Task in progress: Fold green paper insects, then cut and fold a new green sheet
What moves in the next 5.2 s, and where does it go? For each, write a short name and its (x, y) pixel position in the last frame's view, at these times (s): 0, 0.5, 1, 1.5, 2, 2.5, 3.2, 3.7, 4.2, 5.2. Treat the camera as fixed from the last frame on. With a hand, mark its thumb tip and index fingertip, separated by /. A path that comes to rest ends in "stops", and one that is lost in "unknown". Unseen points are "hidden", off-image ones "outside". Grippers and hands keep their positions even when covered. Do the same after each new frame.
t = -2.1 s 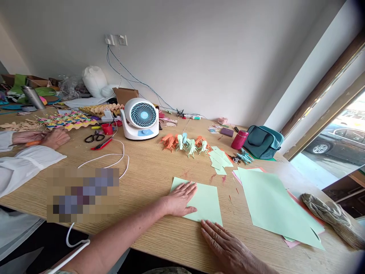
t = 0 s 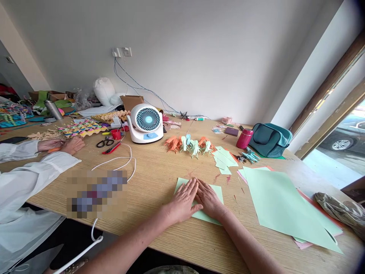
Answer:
left hand: (203, 207)/(197, 184) (196, 233)/(197, 204) (178, 248)/(186, 214) (191, 198)/(196, 188) (192, 193)/(195, 182) (191, 193)/(195, 184) (192, 194)/(196, 184) (191, 195)/(195, 184) (192, 195)/(195, 184) (199, 196)/(199, 186)
right hand: (193, 195)/(190, 183) (194, 195)/(191, 183) (195, 194)/(192, 183) (194, 194)/(191, 183) (194, 194)/(193, 179) (193, 211)/(188, 189) (199, 258)/(190, 222) (197, 215)/(191, 200) (198, 205)/(200, 191) (204, 195)/(204, 184)

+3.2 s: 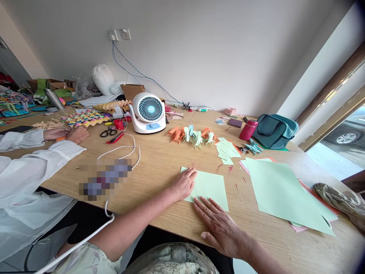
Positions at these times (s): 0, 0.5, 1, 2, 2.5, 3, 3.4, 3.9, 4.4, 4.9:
left hand: (194, 182)/(198, 173) (194, 183)/(198, 173) (195, 183)/(198, 173) (202, 184)/(202, 174) (200, 186)/(198, 173) unknown
right hand: (202, 237)/(194, 206) (200, 200)/(194, 186) (200, 191)/(203, 179) (206, 183)/(206, 173) (206, 182)/(206, 173) (205, 182)/(207, 173) (207, 181)/(212, 173) (209, 181)/(214, 173) (210, 181)/(215, 173) (217, 177)/(217, 172)

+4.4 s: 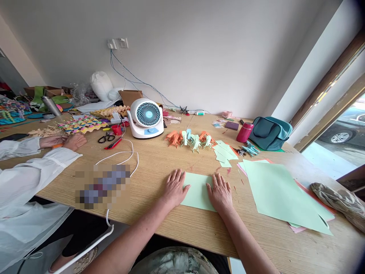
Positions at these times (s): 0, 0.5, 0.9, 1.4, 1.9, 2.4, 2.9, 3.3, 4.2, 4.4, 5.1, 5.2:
folded light green paper: (198, 192) (200, 191) (200, 191) (200, 191) (201, 190) (199, 191) (199, 200) (199, 200) (196, 202) (197, 201) (203, 184) (204, 183)
left hand: (189, 184)/(185, 172) (187, 180)/(189, 175) (183, 177)/(187, 177) (180, 177)/(186, 176) (178, 191)/(185, 186) (178, 200)/(182, 191) (178, 200)/(181, 190) (178, 199)/(180, 187) (186, 183)/(185, 173) (186, 182)/(185, 174) (193, 164)/(189, 166) (193, 164)/(190, 166)
right hand: (208, 183)/(214, 175) (216, 180)/(215, 174) (219, 179)/(216, 174) (219, 180)/(216, 176) (219, 182)/(215, 177) (215, 180)/(215, 175) (211, 187)/(214, 183) (211, 187)/(213, 185) (214, 185)/(213, 183) (215, 186)/(214, 183) (224, 173)/(222, 176) (222, 173)/(220, 178)

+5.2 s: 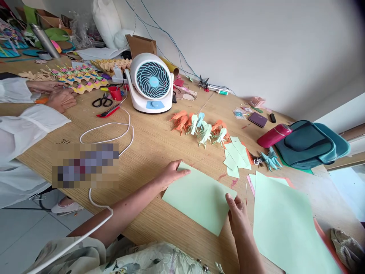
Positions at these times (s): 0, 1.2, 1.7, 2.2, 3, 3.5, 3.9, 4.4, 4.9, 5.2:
folded light green paper: (199, 198) (200, 190) (206, 188) (213, 185) (208, 185) (208, 185) (208, 183) (200, 176) (197, 173) (197, 171)
left hand: (192, 172)/(188, 170) (187, 166)/(186, 172) (191, 174)/(186, 180) (192, 178)/(184, 183) (187, 175)/(185, 179) (187, 175)/(183, 180) (187, 174)/(184, 177) (184, 168)/(183, 169) stops
right hand: (225, 194)/(221, 194) (221, 192)/(220, 198) (228, 190)/(226, 194) (233, 191)/(229, 195) (222, 191)/(221, 188) (222, 192)/(222, 188) (223, 190)/(224, 186) (214, 189)/(214, 182) (208, 191)/(211, 184) (210, 190)/(213, 182)

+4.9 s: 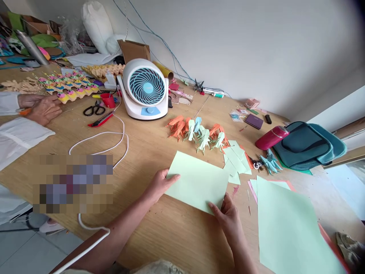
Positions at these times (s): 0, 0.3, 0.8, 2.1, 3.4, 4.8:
folded light green paper: (197, 182) (197, 180) (194, 185) (195, 205) (194, 196) (227, 133)
left hand: (182, 175)/(181, 175) (183, 176)/(181, 178) (182, 175)/(181, 175) (181, 185)/(181, 183) (192, 179)/(185, 180) (216, 132)/(215, 127)
right hand: (210, 202)/(212, 193) (212, 200)/(214, 191) (211, 204)/(214, 191) (218, 209)/(216, 193) (222, 202)/(222, 188) (285, 263)/(284, 252)

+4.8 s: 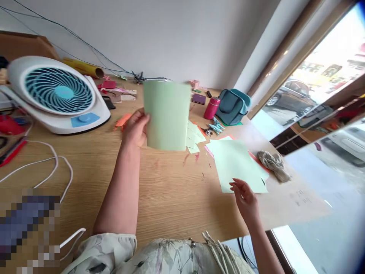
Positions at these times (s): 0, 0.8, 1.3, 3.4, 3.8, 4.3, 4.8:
folded light green paper: (167, 116) (167, 162) (167, 164) (161, 158) (162, 162) (164, 164) (165, 158)
large light green paper sheet: (234, 165) (233, 166) (235, 152) (232, 157) stops
white-handled scissors: hidden hidden (248, 180) (234, 178) (188, 154) stops
left hand: (155, 117)/(155, 114) (158, 154)/(159, 150) (157, 155)/(158, 151) (149, 155)/(154, 150) (150, 158)/(154, 154) (152, 160)/(154, 155) (155, 160)/(160, 156)
right hand: (233, 187)/(233, 182) (255, 174)/(257, 178) (255, 164)/(255, 161) (224, 186)/(224, 185) (180, 160)/(183, 160) stops

